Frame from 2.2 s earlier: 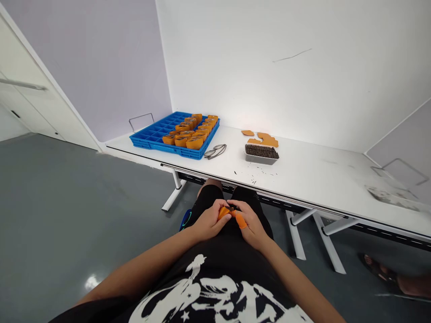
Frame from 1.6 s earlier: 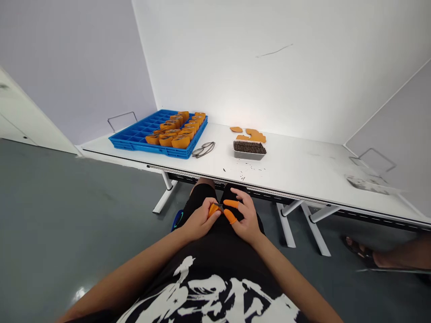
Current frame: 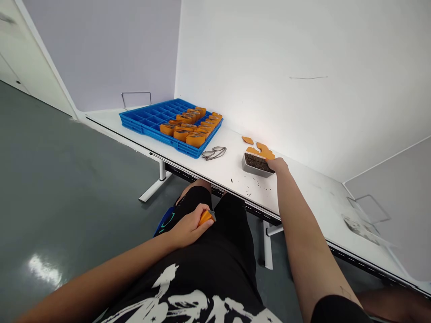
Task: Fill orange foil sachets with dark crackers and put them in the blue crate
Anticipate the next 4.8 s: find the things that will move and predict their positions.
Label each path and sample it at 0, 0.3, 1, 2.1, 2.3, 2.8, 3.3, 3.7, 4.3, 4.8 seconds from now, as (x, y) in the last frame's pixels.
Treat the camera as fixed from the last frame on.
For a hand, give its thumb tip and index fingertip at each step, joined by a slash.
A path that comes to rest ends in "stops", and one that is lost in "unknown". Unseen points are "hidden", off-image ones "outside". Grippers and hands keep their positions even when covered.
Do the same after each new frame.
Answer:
orange foil sachet: (207, 216) (207, 216) (207, 222) (215, 235) (215, 237) (215, 240) (210, 237) (214, 237) (225, 222) (218, 226)
dark cracker: hidden (270, 163) (234, 224) (235, 239) (235, 241) (224, 242) (217, 236) hidden hidden hidden
left hand: (211, 220)/(209, 213) (211, 219)/(208, 212) (210, 236)/(212, 209) (225, 255)/(224, 217) (227, 253)/(226, 219) (230, 258)/(227, 223) (225, 250)/(225, 222) (225, 249)/(226, 226) (223, 224)/(223, 222) (225, 232)/(223, 229)
right hand: (267, 159)/(271, 161) (272, 157)/(275, 159) (251, 223)/(229, 220) (257, 234)/(241, 244) (257, 236)/(242, 245) (238, 235)/(221, 235) (223, 241)/(209, 227) (231, 244)/(219, 220) (236, 220)/(232, 219) (228, 233)/(222, 229)

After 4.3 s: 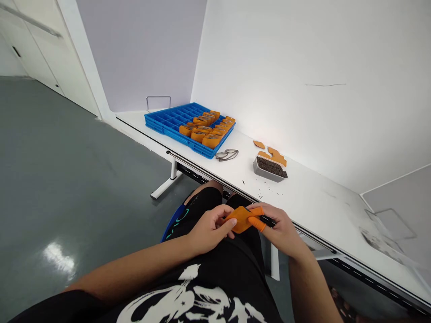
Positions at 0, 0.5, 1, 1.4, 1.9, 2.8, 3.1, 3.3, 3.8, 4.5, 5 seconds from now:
orange foil sachet: (240, 219) (231, 223) (239, 234) (240, 233) (247, 231) (244, 232) (233, 232) (232, 232) (233, 235) (233, 233) (231, 232)
left hand: (238, 220)/(236, 220) (239, 229)/(236, 227) (241, 237)/(236, 239) (237, 234)/(236, 233) (236, 232)/(230, 234) (228, 227)/(225, 221) (229, 232)/(226, 230) (229, 231)/(222, 232) (230, 238)/(219, 233) (233, 240)/(224, 234) (231, 236)/(224, 234)
right hand: (251, 218)/(247, 217) (242, 230)/(236, 226) (253, 238)/(246, 235) (241, 239)/(237, 231) (251, 232)/(244, 237) (252, 240)/(250, 255) (242, 239)/(240, 252) (241, 238)/(239, 250) (239, 240)/(237, 250) (238, 239)/(233, 238) (243, 235)/(239, 238)

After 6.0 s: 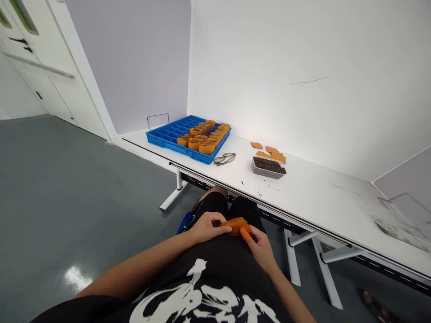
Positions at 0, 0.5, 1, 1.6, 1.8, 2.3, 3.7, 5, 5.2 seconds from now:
right hand: (242, 229)/(237, 232) (240, 230)/(236, 234) (241, 231)/(237, 234) (237, 230)/(236, 233) (237, 229)/(237, 233) (238, 230)/(236, 231) (243, 229)/(245, 218) (246, 228)/(242, 221) (247, 227)/(242, 221)

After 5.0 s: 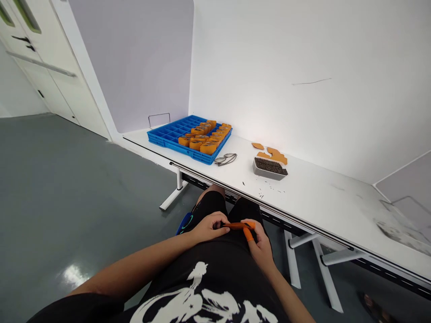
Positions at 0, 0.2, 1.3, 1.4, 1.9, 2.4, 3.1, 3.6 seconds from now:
right hand: (248, 229)/(243, 223) (248, 228)/(244, 223) (247, 227)/(245, 234) (247, 227)/(245, 234) (247, 226)/(245, 233) (246, 227)/(244, 232) stops

